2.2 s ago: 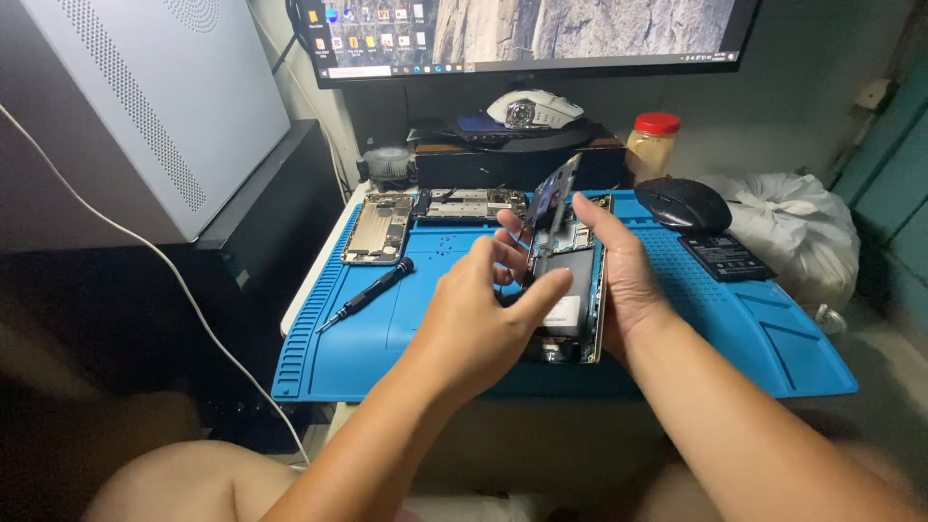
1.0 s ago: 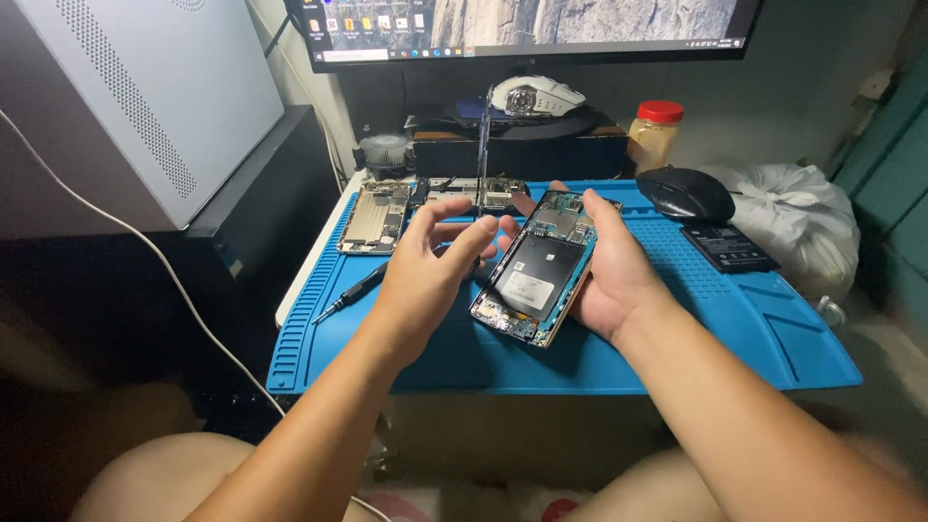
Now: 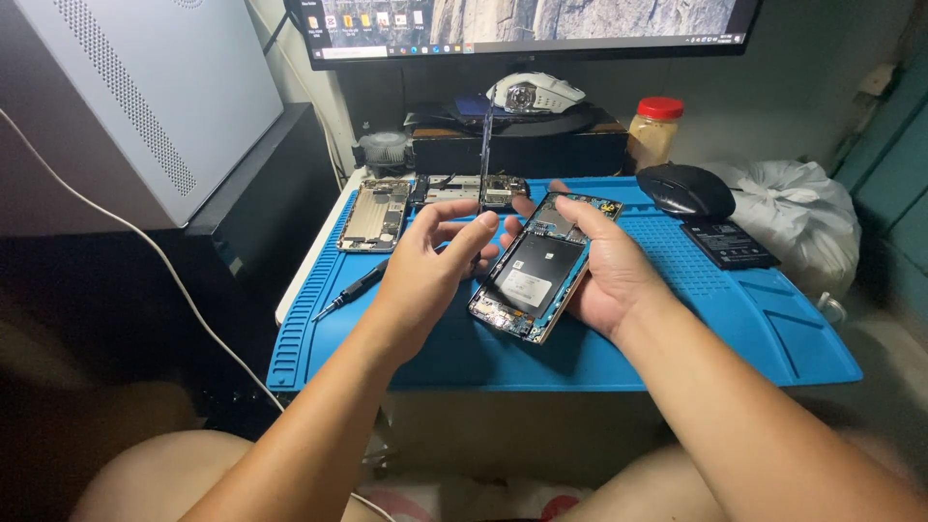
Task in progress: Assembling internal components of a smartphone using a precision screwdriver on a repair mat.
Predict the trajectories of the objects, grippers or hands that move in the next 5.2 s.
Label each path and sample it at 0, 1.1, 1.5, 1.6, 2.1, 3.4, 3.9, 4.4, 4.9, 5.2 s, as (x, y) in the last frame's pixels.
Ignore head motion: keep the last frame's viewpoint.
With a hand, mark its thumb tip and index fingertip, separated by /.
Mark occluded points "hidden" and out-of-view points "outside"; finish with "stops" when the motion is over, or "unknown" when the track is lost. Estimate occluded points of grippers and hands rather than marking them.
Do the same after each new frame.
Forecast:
right hand: (555, 205)/(550, 183) (548, 226)/(543, 197) stops

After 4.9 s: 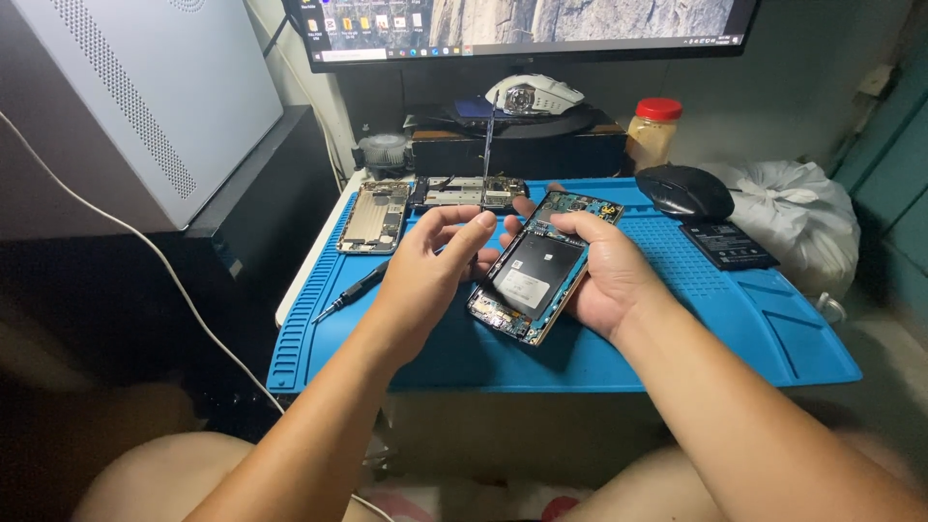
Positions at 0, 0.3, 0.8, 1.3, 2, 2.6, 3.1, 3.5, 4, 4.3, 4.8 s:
opened smartphone body: (542, 267) (544, 267) (542, 266) (542, 266) (544, 260) (545, 259) (547, 259) (555, 262) (556, 263) (555, 265) (559, 258)
black phone inner back frame: (484, 196) (485, 196) (484, 195) (485, 194) (486, 192) (487, 193) (491, 198) (531, 224) (544, 257) (546, 258) (554, 255)
left hand: (497, 214)/(481, 212) (496, 212)/(482, 209) (496, 213)/(482, 210) (498, 213)/(485, 211) (500, 212)/(483, 210) (504, 214)/(486, 210) (510, 221)/(490, 212) (531, 255)/(497, 222) (531, 311)/(502, 264) (542, 314)/(510, 272) (552, 308)/(520, 265)
right hand: (545, 233)/(539, 203) (545, 231)/(539, 202) (546, 230)/(539, 204) (544, 229)/(537, 204) (553, 218)/(535, 195) (551, 222)/(550, 194) (624, 176)/(559, 185) (626, 188)/(553, 189) (650, 188)/(562, 180) (646, 192)/(567, 185) (641, 192)/(572, 180)

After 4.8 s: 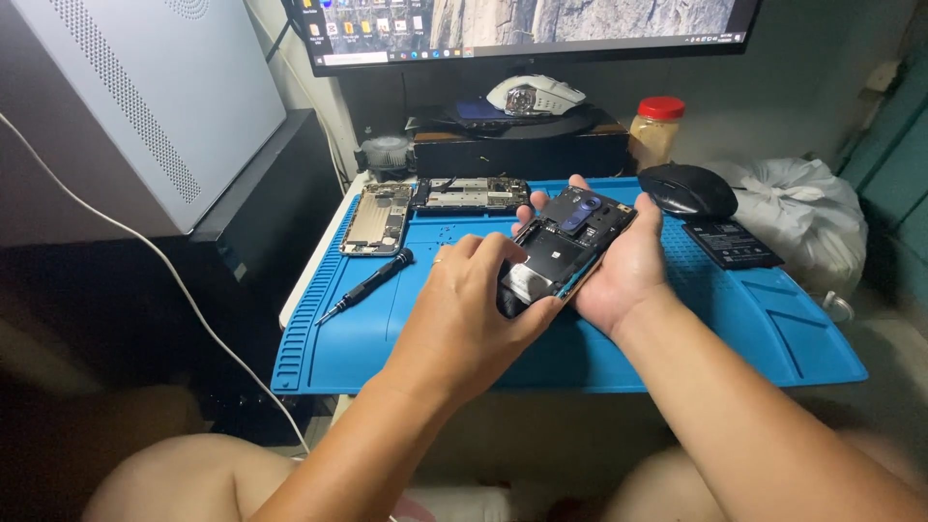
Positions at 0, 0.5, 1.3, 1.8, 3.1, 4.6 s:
opened smartphone body: (560, 258) (557, 256) (558, 255) (554, 284) (561, 349) (532, 322)
black phone inner back frame: (554, 255) (554, 256) (553, 255) (554, 284) (561, 349) (532, 322)
left hand: (553, 308)/(520, 266) (555, 313)/(520, 267) (559, 326)/(518, 280) (479, 286)/(492, 289) (467, 338)/(501, 333) (474, 322)/(473, 303)
right hand: (642, 192)/(572, 181) (588, 192)/(571, 181) (580, 191)/(568, 174) (628, 198)/(599, 179) (666, 283)/(627, 284) (553, 376)/(559, 345)

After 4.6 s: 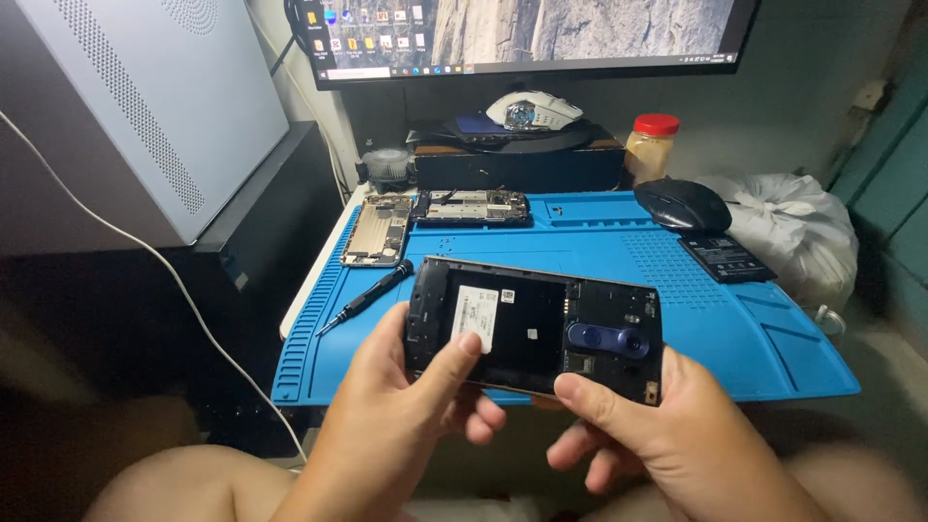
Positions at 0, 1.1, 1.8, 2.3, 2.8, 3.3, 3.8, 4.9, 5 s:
opened smartphone body: (534, 334) (544, 339) (569, 310) (534, 348) (565, 432) (574, 450) (596, 422) (525, 364) (526, 368)
black phone inner back frame: (534, 334) (544, 339) (569, 310) (534, 348) (565, 432) (574, 450) (596, 422) (525, 364) (526, 368)
left hand: (477, 333)/(475, 315) (505, 366)/(486, 334) (449, 301)/(500, 330) (451, 264)/(482, 264) (530, 306)/(501, 367) (507, 320)/(485, 385) (524, 322)/(528, 373) (412, 293)/(464, 311) (418, 290)/(462, 301)
right hand: (554, 387)/(559, 356) (555, 382)/(599, 354) (654, 252)/(608, 249) (595, 302)/(595, 336) (551, 331)/(560, 416) (539, 350)/(595, 425) (576, 324)/(587, 399) (592, 373)/(554, 374) (583, 371)/(542, 385)

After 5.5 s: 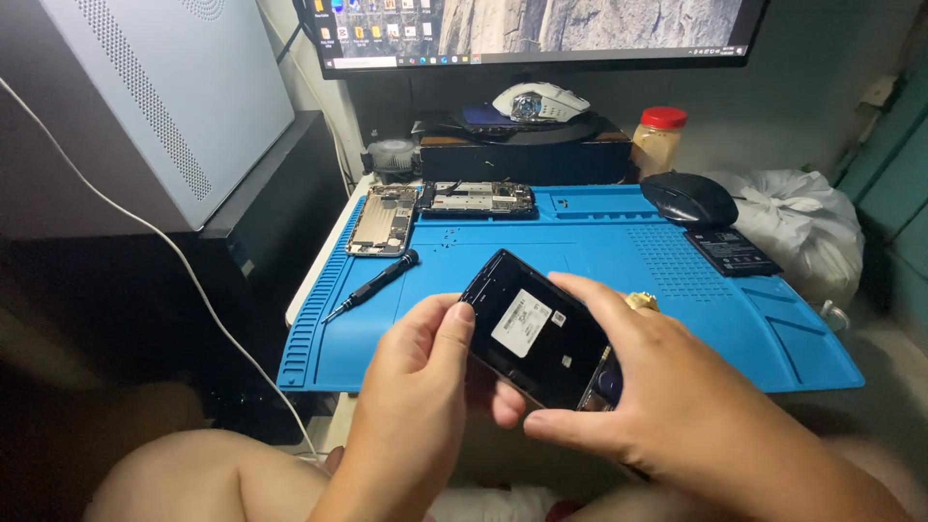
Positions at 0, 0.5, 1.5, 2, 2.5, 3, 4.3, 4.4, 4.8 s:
opened smartphone body: (563, 355) (552, 305) (538, 273) (538, 271) (539, 268) stops
black phone inner back frame: (563, 355) (552, 305) (538, 270) (538, 268) (539, 266) stops
left hand: (468, 303)/(503, 322) (472, 312)/(489, 291) (465, 287)/(484, 267) (474, 287)/(486, 274) (478, 286)/(483, 281) (477, 289)/(477, 285) unknown
right hand: (527, 426)/(545, 282) (535, 357)/(504, 246) (534, 297)/(510, 248) (548, 293)/(501, 255) (506, 274)/(476, 247) (489, 279)/(481, 264) (500, 269)/(484, 258) stops

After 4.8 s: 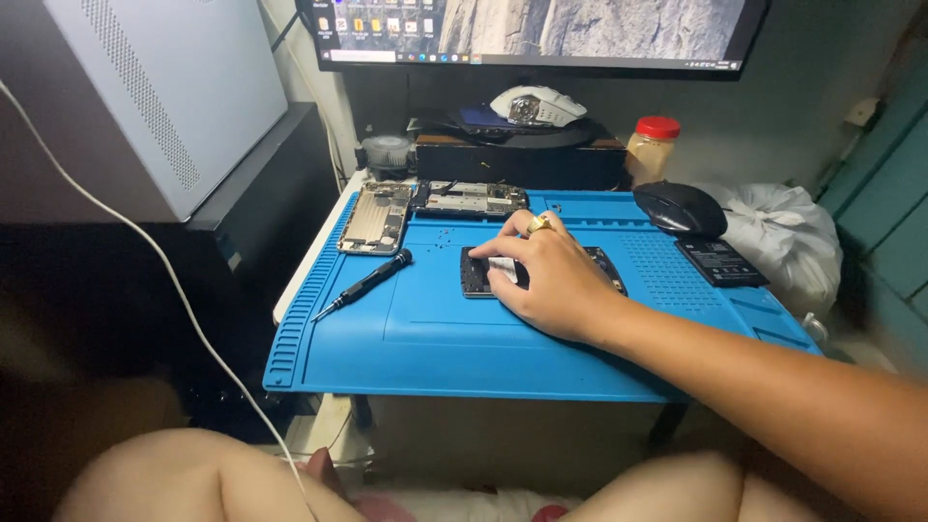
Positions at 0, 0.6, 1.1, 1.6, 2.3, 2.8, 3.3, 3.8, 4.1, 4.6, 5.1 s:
black precision screwdriver: (365, 284) (365, 284) (378, 274) (376, 208) (414, 214) (432, 225) (434, 226) (436, 226) (432, 220) (413, 190) (432, 201)
right hand: (496, 272)/(479, 260) (482, 275)/(477, 260) (485, 273)/(479, 262) (485, 272)/(478, 260) (492, 265)/(490, 246) (497, 264)/(496, 256) (500, 264)/(501, 263) (499, 264)/(502, 264) (491, 269)/(495, 254) (485, 270)/(474, 271) (485, 272)/(475, 273)

